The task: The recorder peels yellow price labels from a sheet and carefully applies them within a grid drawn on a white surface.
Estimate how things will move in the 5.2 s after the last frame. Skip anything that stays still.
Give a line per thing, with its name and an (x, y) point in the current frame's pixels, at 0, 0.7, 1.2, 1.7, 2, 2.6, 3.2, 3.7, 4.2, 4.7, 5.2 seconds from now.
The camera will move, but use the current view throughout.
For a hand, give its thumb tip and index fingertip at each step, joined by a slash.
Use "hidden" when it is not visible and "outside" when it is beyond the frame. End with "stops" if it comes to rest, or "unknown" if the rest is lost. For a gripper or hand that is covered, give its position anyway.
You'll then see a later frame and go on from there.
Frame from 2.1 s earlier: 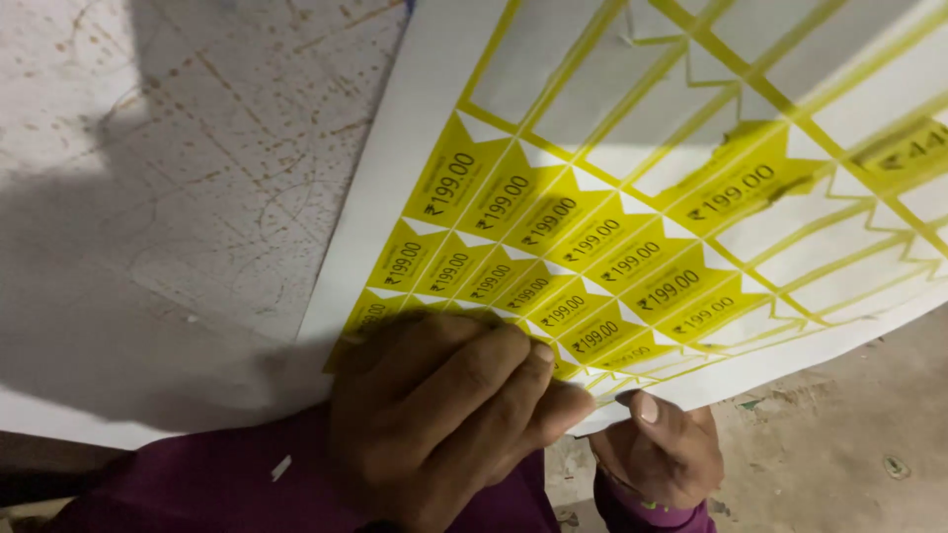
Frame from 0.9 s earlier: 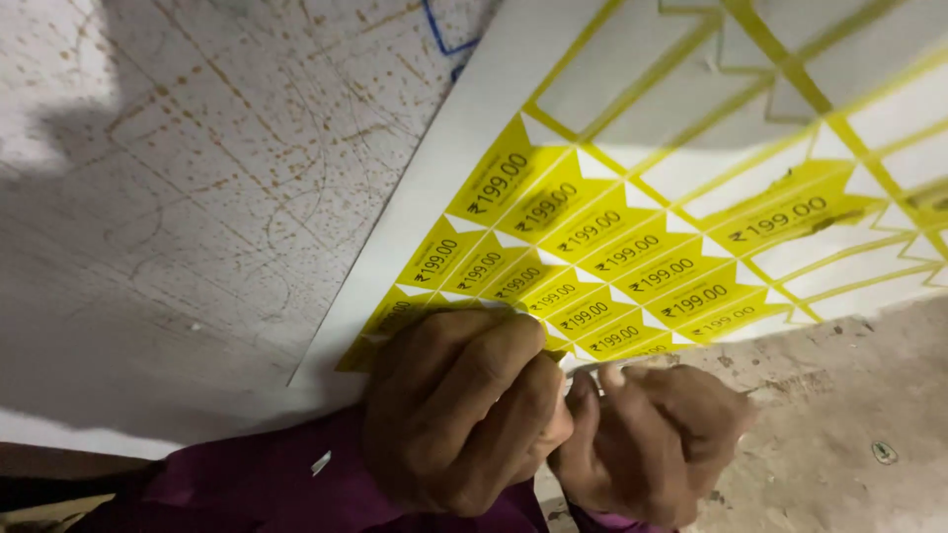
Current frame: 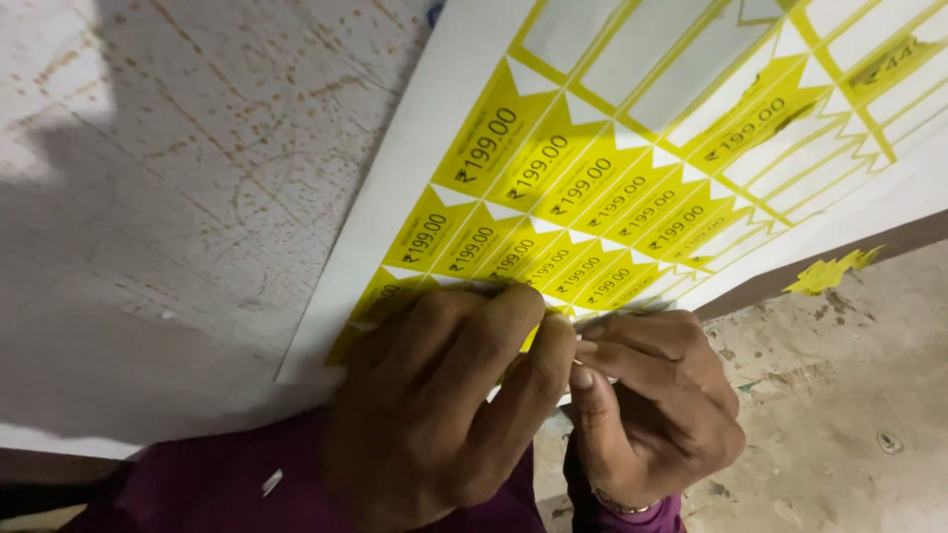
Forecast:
sheet of yellow price labels: (667, 155) (689, 162) (704, 144) (661, 168) (607, 168) stops
yellow price label: hidden (577, 331) (607, 316) (647, 416) (582, 424) (566, 493) (573, 468) (572, 462) (584, 443) (590, 468) (613, 481)
left hand: (552, 364)/(552, 317) (545, 369)/(536, 332) (550, 353)/(538, 326) (549, 401)/(554, 379) (580, 465)/(563, 432) (582, 514)/outside (587, 471)/(592, 477) (541, 496)/(576, 445) (565, 455)/(583, 421) (573, 472)/(583, 440) (609, 485)/(628, 471)
right hand: (571, 355)/(593, 340) (582, 323)/(606, 311) (632, 317)/(647, 302) (685, 449)/(649, 408) (622, 454)/(583, 421) (540, 488)/(578, 491) (551, 453)/(583, 462) (540, 464)/(577, 461) (551, 447)/(601, 443) (581, 447)/(594, 455) (587, 485)/(613, 470)

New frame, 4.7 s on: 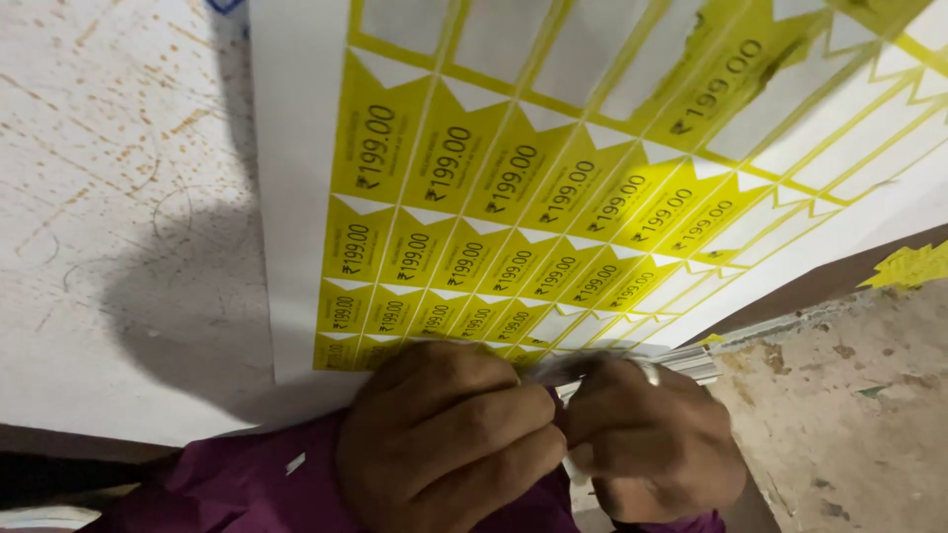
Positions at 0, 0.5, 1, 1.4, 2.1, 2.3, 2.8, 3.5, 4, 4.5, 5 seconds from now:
yellow price label: (570, 462) (596, 481) (813, 335) (796, 314) (564, 387) (539, 345) (532, 416) (535, 443) (537, 462) (517, 442) (744, 412)
left hand: (545, 464)/(555, 429) (579, 483)/(594, 470) (534, 404)/(571, 401) (549, 381)/(567, 390) (486, 398)/(473, 393) (477, 398)/(468, 397) (535, 450)/(520, 398) (528, 452)/(544, 451) (526, 474)/(544, 437) (506, 461)/(506, 430) (468, 437)/(501, 391)
right hand: (569, 439)/(586, 449) (575, 481)/(610, 468) (819, 338)/(811, 349) (824, 344)/(808, 306) (606, 404)/(588, 383) (592, 364)/(565, 339) (577, 431)/(566, 402) (533, 440)/(557, 422) (601, 490)/(621, 480) (517, 465)/(646, 499) (517, 427)/(740, 409)

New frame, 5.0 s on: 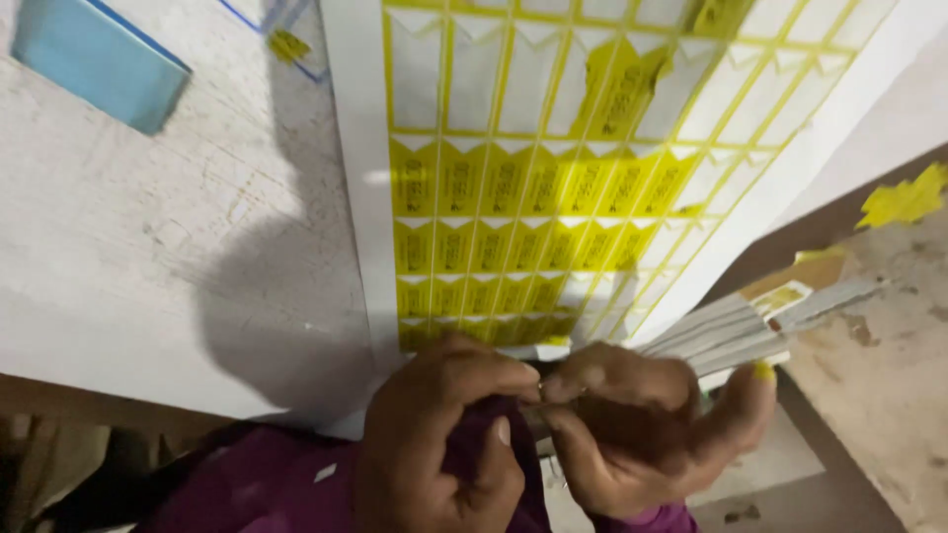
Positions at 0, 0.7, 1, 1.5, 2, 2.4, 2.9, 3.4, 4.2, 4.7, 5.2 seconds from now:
sheet of yellow price labels: (578, 144) (604, 148) (607, 140) (622, 101) stops
yellow price label: (763, 370) (907, 284) (915, 288) (852, 288) (792, 289) (792, 265) outside hidden hidden hidden hidden
yellow price label: hidden (564, 334) (565, 330) (582, 372) (603, 424) (623, 427) (724, 331) hidden outside (889, 35) (863, 68)
left hand: (502, 417)/(520, 371) (514, 346)/(528, 326) (511, 349)/(527, 327) (578, 382)/(580, 363) (551, 432)/(558, 424) (530, 415)/(528, 395) (513, 343)/(545, 270) unknown
right hand: (553, 408)/(758, 368) (604, 329)/(891, 312) (623, 325)/(902, 307) (627, 401)/(620, 381) (643, 468)/(808, 318) (636, 417)/(781, 271) (763, 327)/outside unknown

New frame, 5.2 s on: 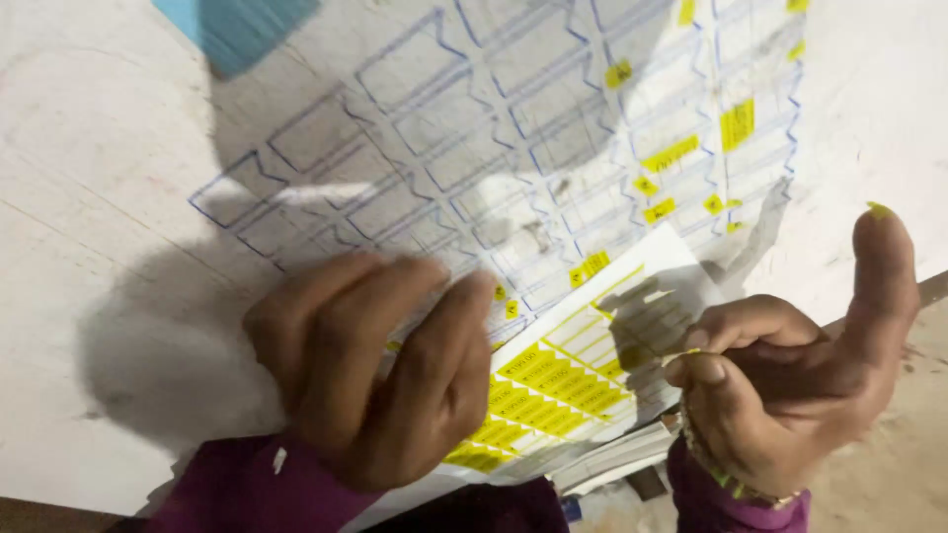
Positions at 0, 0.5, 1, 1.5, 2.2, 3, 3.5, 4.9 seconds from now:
yellow price label: (878, 210) (862, 197) (857, 183) (852, 171) (740, 102) (696, 73) (687, 97) hidden
yellow price label: (684, 354) (645, 328) (643, 303) (661, 274) (502, 255) (479, 230) (483, 237) (737, 344)
left hand: (442, 290)/(474, 279) (418, 349)/(396, 356) (392, 337)/(393, 309) (395, 313)/(395, 279) (390, 295)/(403, 266) (395, 289)/(409, 231) (399, 282)/(398, 232) (421, 414)/(447, 375)
right hand: (714, 330)/(892, 225) (664, 321)/(867, 224) (670, 318)/(877, 227) (686, 279)/(875, 201) (528, 253)/(762, 135) (507, 212)/(738, 100) (499, 223)/(721, 128) (746, 361)/(734, 370)

